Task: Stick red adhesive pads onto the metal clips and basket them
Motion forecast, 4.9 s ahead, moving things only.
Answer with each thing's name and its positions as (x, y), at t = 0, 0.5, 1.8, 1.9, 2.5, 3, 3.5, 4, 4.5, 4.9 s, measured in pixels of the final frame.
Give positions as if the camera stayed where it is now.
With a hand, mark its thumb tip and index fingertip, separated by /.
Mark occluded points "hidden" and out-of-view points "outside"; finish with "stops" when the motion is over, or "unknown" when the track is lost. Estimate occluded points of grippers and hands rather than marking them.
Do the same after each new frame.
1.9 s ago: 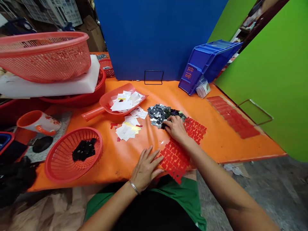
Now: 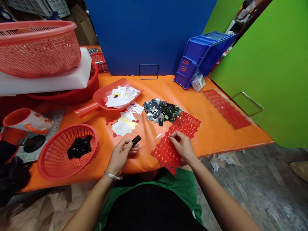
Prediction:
dark metal clip: (136, 140) (146, 145) (154, 141) (155, 142) (155, 143) stops
left hand: (134, 142)/(134, 142) (148, 149)/(146, 148) (158, 144)/(155, 142) (159, 145)/(155, 142) (157, 150)/(157, 142) (157, 150)/(157, 142) (157, 150)/(157, 142) (159, 146)/(157, 143) stops
right hand: (171, 137)/(171, 139) (170, 143)/(168, 145) (168, 145)/(169, 147) (168, 144)/(169, 145) (156, 144)/(160, 144) (156, 144)/(159, 144) (157, 144)/(159, 144) (157, 144)/(158, 145) (159, 141)/(159, 143) (158, 141)/(159, 143)

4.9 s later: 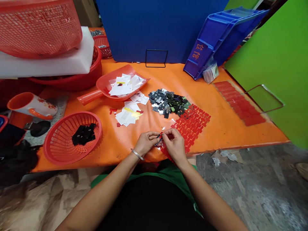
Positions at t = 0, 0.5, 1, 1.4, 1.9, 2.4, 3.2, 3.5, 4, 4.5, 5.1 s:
dark metal clip: hidden hidden hidden hidden hidden (167, 113) (161, 132) (163, 131) (164, 130) (166, 131) (165, 131)
left hand: (164, 138)/(161, 135) (164, 139)/(162, 135) (165, 138)/(162, 134) (166, 142)/(163, 136) (89, 128)/(86, 123) (135, 134)/(136, 130) (162, 135)/(161, 133) (164, 134)/(164, 132) (166, 132)/(165, 130) (167, 137)/(168, 130) (167, 137)/(167, 130)
right hand: (163, 133)/(164, 135) (162, 133)/(165, 136) (165, 131)/(170, 128) (162, 132)/(164, 138) (168, 117)/(166, 116) (168, 111)/(168, 111) (176, 132)/(175, 133) (176, 132)/(174, 132) (180, 131)/(180, 133) (170, 131)/(173, 131) (168, 132)/(171, 131)

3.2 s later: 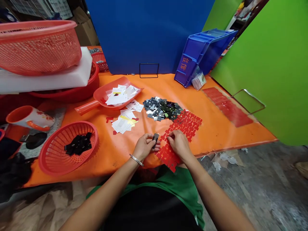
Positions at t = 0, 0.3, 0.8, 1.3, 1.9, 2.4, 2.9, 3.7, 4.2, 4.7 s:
dark metal clip: (155, 137) (157, 136) (158, 135) (160, 136) (160, 136) (160, 136) (159, 138) (159, 138) (160, 139) (116, 125)
left hand: (156, 141)/(155, 138) (158, 139)/(158, 137) (160, 137)/(159, 135) (161, 142)/(162, 135) (161, 142)/(161, 135) (162, 139)/(162, 136) (162, 138)/(161, 136) (161, 139)/(162, 136) (163, 139)/(163, 137) (114, 129)/(115, 123)
right hand: (170, 137)/(169, 137) (170, 136)/(169, 136) (173, 136)/(173, 137) (163, 135)/(166, 135) (162, 136)/(164, 135) (162, 136)/(164, 136) (164, 134)/(164, 134) (163, 133)/(168, 128) (164, 132)/(165, 138) (163, 134)/(161, 136)

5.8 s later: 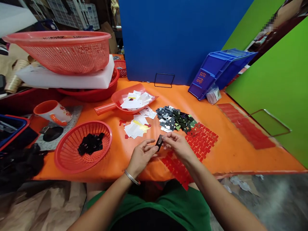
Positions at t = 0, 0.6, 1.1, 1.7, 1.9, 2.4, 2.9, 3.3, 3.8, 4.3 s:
dark metal clip: (159, 142) (172, 149) stops
small red adhesive pad: hidden hidden hidden hidden (187, 152) (176, 150) (175, 149) (174, 149) (178, 148) (174, 151)
left hand: (159, 147)/(156, 141) (175, 152)/(171, 151) (175, 150)/(173, 150) (174, 151)/(174, 151) (176, 156)/(174, 151) (174, 156)/(174, 151) (175, 156)/(174, 151) (174, 152)/(175, 151) (174, 156)/(174, 151) (173, 155)/(175, 152)
right hand: (164, 136)/(164, 139) (192, 155)/(190, 157) (190, 155)/(189, 154) (198, 155)/(198, 157) (189, 154)/(192, 154) (176, 151)/(179, 151) (175, 152)/(178, 151) (175, 152)/(177, 151) (180, 150)/(181, 151) (175, 152)/(177, 152)

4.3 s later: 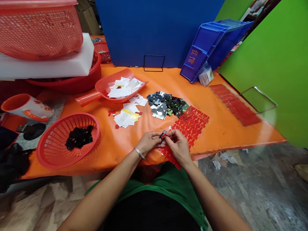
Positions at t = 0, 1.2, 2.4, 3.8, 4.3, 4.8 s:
dark metal clip: (163, 135) (163, 135) (163, 136) (94, 123) hidden hidden
dark metal clip: hidden hidden hidden hidden (150, 122) (145, 139)
small red adhesive pad: (165, 135) (165, 135) hidden (96, 120) hidden hidden
left hand: (165, 140)/(166, 136) (166, 139)/(166, 136) (165, 137)/(166, 135) (93, 130)/(96, 121) (133, 139)/(133, 132) (148, 137)/(147, 140)
right hand: (166, 136)/(168, 136) (166, 136)/(167, 136) (167, 132)/(168, 133) (163, 118)/(161, 119) (152, 125)/(155, 126) (183, 136)/(182, 137)

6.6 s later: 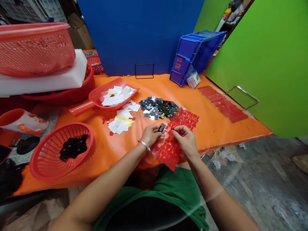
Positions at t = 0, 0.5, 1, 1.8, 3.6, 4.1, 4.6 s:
dark metal clip: (161, 128) (155, 143) (154, 144) (154, 145) (92, 129) (65, 162) (65, 162)
small red adhesive pad: (171, 131) (157, 144) (155, 144) (155, 143) (93, 126) hidden hidden
left hand: (163, 134)/(163, 129) (156, 151)/(157, 144) (156, 151)/(157, 144) (156, 145)/(157, 144) (98, 131)/(102, 125) (101, 140)/(104, 136) (143, 148)/(144, 146)
right hand: (172, 130)/(174, 130) (156, 144)/(160, 144) (155, 144)/(159, 144) (156, 144)/(157, 144) (158, 134)/(157, 136) (161, 116)/(161, 118) (150, 145)/(143, 143)

